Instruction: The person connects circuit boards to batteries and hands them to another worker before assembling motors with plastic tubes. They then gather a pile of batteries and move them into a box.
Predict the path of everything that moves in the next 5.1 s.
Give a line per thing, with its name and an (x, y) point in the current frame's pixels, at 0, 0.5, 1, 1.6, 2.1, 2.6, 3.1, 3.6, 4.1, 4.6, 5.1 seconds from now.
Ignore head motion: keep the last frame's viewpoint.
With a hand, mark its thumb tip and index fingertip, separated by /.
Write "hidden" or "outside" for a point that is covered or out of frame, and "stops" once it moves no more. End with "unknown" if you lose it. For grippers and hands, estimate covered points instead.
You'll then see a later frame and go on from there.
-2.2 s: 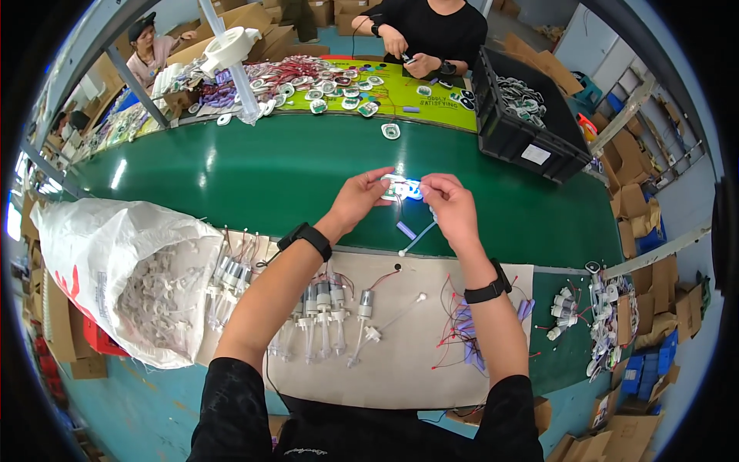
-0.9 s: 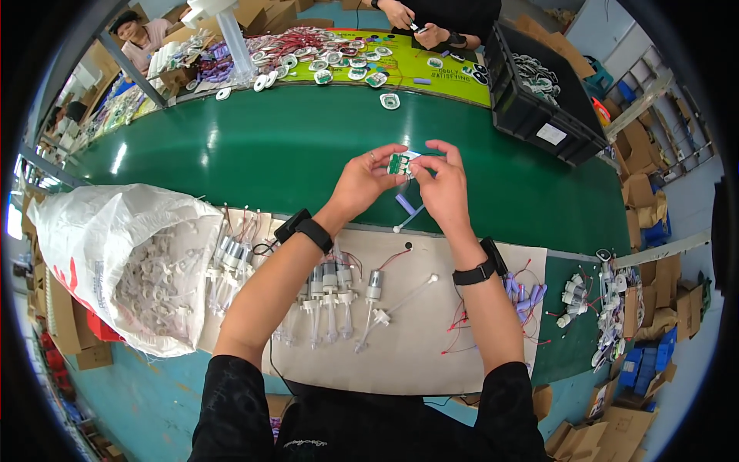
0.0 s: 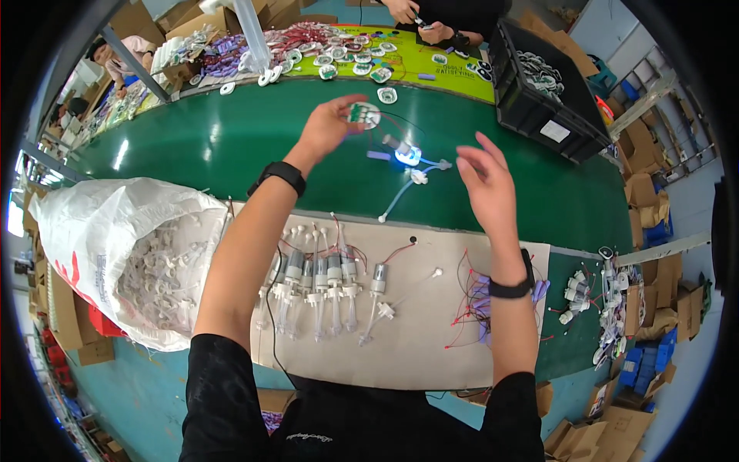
white circuit board with blue LED and battery: (364, 115) (305, 116) (278, 131) stops
pump motor with attached tube: (398, 147) (344, 132) (314, 134) stops
small silver and white pump motor: hidden hidden hidden hidden (583, 332) (577, 306) (582, 303) (579, 309) (580, 307) (569, 313) (539, 327)
left hand: (366, 130)/(368, 102) (301, 129)/(304, 105) (244, 137)/(241, 104) (286, 363)/(288, 352) (317, 341)/(320, 330) (297, 331)/(296, 318) (300, 327)/(300, 317) (307, 329)/(309, 318) (308, 328)/(310, 318) (315, 332)/(317, 322) (310, 336)/(311, 324)
right hand: (464, 163)/(462, 153) (493, 276)/(493, 261) (537, 321)/(537, 305) (414, 356)/(410, 348) (452, 364)/(451, 359) (560, 300)/(576, 309) (561, 305)/(574, 296) (562, 303)/(570, 300) (565, 297)/(571, 291) (589, 319)/(600, 318) (521, 319)/(568, 251)

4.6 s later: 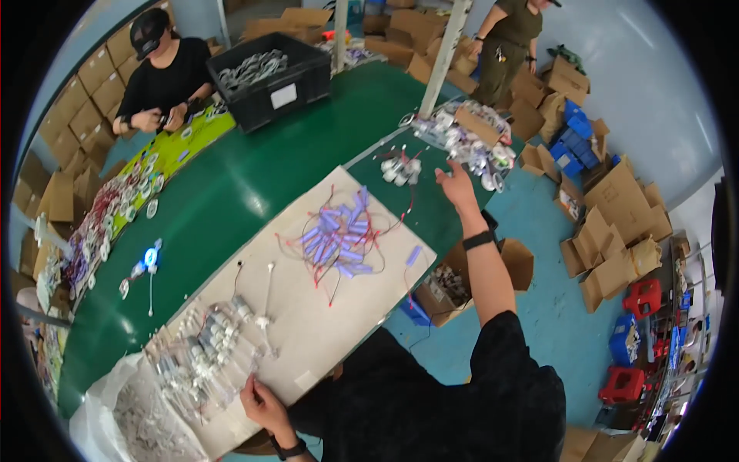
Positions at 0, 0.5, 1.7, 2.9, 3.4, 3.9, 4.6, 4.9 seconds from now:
small silver and white pump motor: (365, 191) (269, 234) (233, 269) (236, 251) (231, 264) (226, 287) stops
clear plastic tube with white valve: hidden hidden hidden (193, 291) (207, 308) (216, 312) stops
left hand: (255, 387)/(250, 379) (253, 392)/(247, 384) (160, 429)/(153, 421) (199, 291)/(198, 282) (206, 299)/(214, 294) (201, 299)/(215, 296) (214, 296)/(222, 291) (213, 298)/(221, 293)
right hand: (434, 171)/(446, 161) (276, 242)/(262, 172) (237, 262)/(228, 240) (242, 245)/(237, 230) (242, 262)/(235, 248) (236, 290)/(229, 270) (237, 296)/(234, 272) (236, 298)/(232, 275)

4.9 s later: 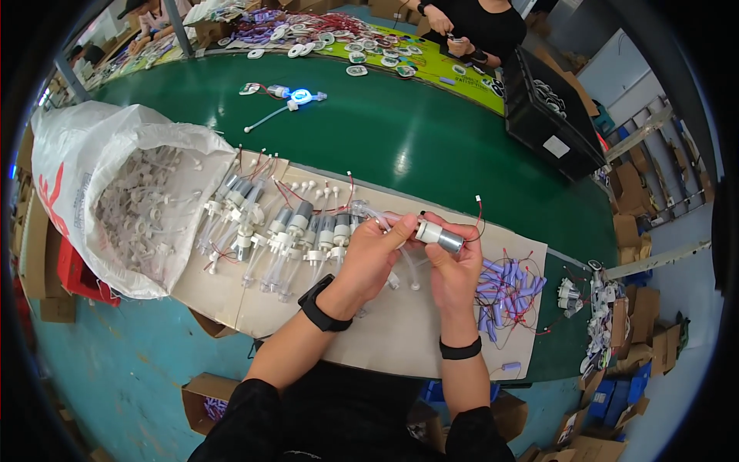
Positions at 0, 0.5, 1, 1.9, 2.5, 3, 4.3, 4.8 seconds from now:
small silver and white pump motor: (439, 236) (422, 233) (312, 266) (327, 268) stops
clear plastic tube with white valve: (387, 225) (383, 226) (311, 222) hidden hidden hidden hidden hidden
purple battery with wires: (510, 366) (510, 366) (510, 366) (510, 366) (541, 306) hidden hidden hidden
small silver and white pump motor: hidden hidden hidden (574, 308) (574, 308) (574, 308) (609, 324) (488, 267)
left hand: (408, 217)/(416, 223) (401, 217)/(403, 216) (325, 249)/(321, 214) (303, 241)/(303, 210) (334, 324)/(343, 315) (334, 323)/(341, 316) (336, 326)/(343, 322) (285, 321)/(292, 308)
right hand: (428, 246)/(446, 227) (408, 245)/(426, 220) (498, 229)/(500, 200) (555, 328)/(571, 326) (531, 311)/(543, 297) (578, 316)/(589, 310) (609, 322)/(618, 300) (516, 258)/(493, 201)

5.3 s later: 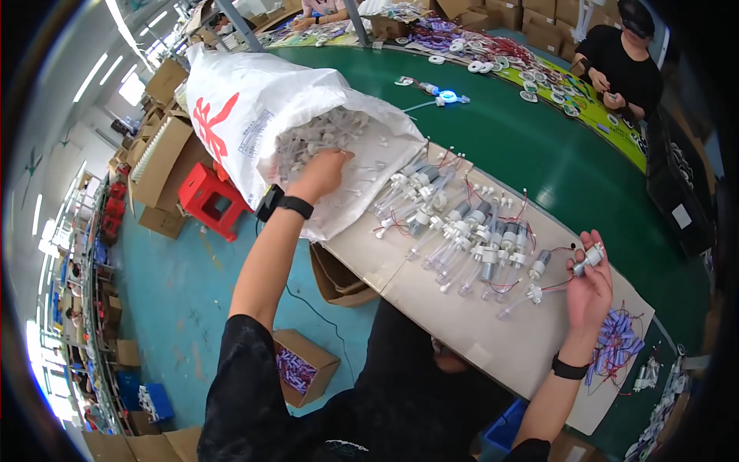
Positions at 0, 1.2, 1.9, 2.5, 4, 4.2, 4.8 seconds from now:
clear plastic tube with white valve: hidden (444, 157) (566, 225) (565, 242) (563, 255) (560, 245) (559, 305)
small silver and white pump motor: (589, 260) (605, 256) (600, 256) (603, 259) (595, 268) (592, 264) (597, 296)
left hand: (337, 169)/(349, 153) (436, 162)/(447, 148) (565, 241)/(563, 208) (567, 257)/(566, 230) (570, 268)/(574, 243) (565, 262)/(571, 236) (562, 320)/(578, 281)
right hand: (590, 266)/(593, 230) (602, 264)/(603, 234) (608, 265)/(602, 241) (605, 269)/(604, 250) (592, 272)/(594, 263) (586, 266)/(591, 255) (593, 304)/(588, 282)

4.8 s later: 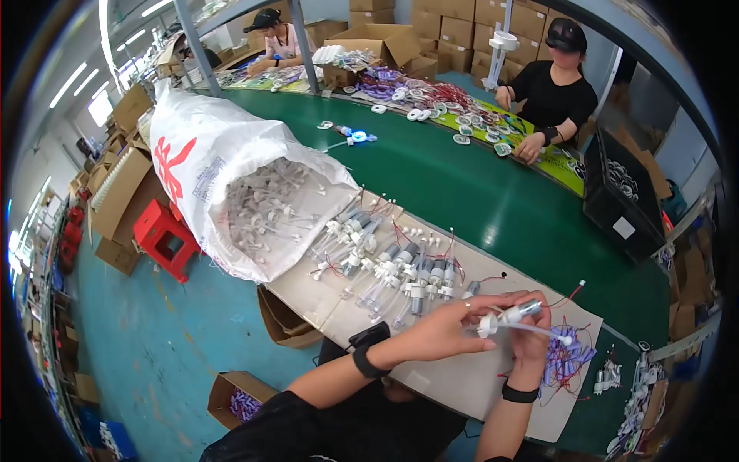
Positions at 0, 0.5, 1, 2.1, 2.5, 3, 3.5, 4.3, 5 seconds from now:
clear plastic tube with white valve: (488, 326) (480, 348) (478, 326) hidden hidden hidden hidden hidden hidden
small silver and white pump motor: (522, 312) (477, 315) (480, 317) (410, 254) hidden hidden hidden hidden hidden
pump motor with attached tube: (471, 291) (471, 291) (471, 291) (471, 291) (471, 291) (471, 291) (471, 291) (476, 306) (623, 233)
left hand: (493, 339)/(504, 302) (470, 361)/(470, 308) (484, 336)/(481, 312) (422, 277)/(405, 254) (399, 291)/(392, 257) (369, 307)/(352, 273) (368, 307)/(353, 276) (382, 310)/(364, 278) (472, 224)/(479, 208)
right hand: (523, 321)/(518, 303) (474, 319)/(472, 302) (501, 297)/(486, 299) (533, 284)/(516, 291) (531, 283)/(514, 290) (582, 283)/(572, 278) (515, 266)/(514, 256) (482, 308)/(497, 297) (611, 188)/(607, 195)

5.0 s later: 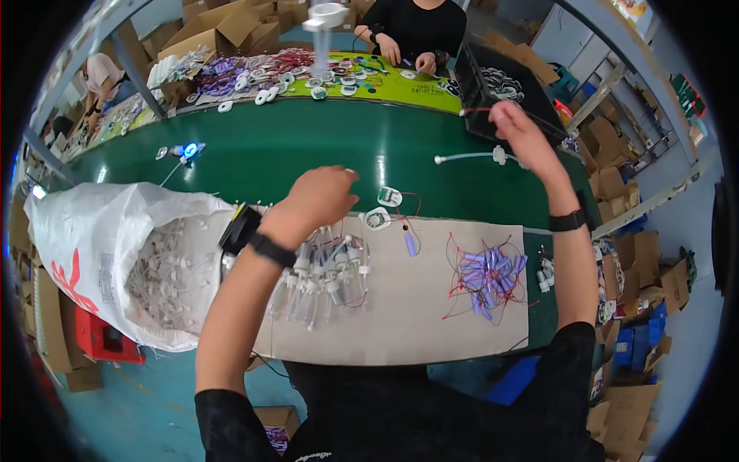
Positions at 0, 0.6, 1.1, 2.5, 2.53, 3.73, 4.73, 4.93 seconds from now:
pump motor with attached tube: (517, 159) (491, 178) (446, 179) (424, 185) (424, 186) (415, 185) (424, 171) (430, 184)
white circuit board with wired battery and button: (390, 196) (391, 168) (401, 155) (392, 152) (391, 152) (394, 157) (394, 127) (402, 88)
left hand: (350, 202)/(352, 181) (385, 179)/(384, 159) (397, 155)/(395, 147) (387, 151)/(389, 144) (385, 150)/(387, 144) (388, 150)/(390, 144) (391, 115)/(394, 115) (396, 77)/(397, 78)
right hand: (492, 114)/(488, 121) (486, 158)/(479, 153) (441, 154)/(434, 152) (415, 161)/(415, 158) (416, 161)/(416, 158) (408, 157)/(404, 159) (433, 144)/(428, 143) (438, 164)/(435, 159)

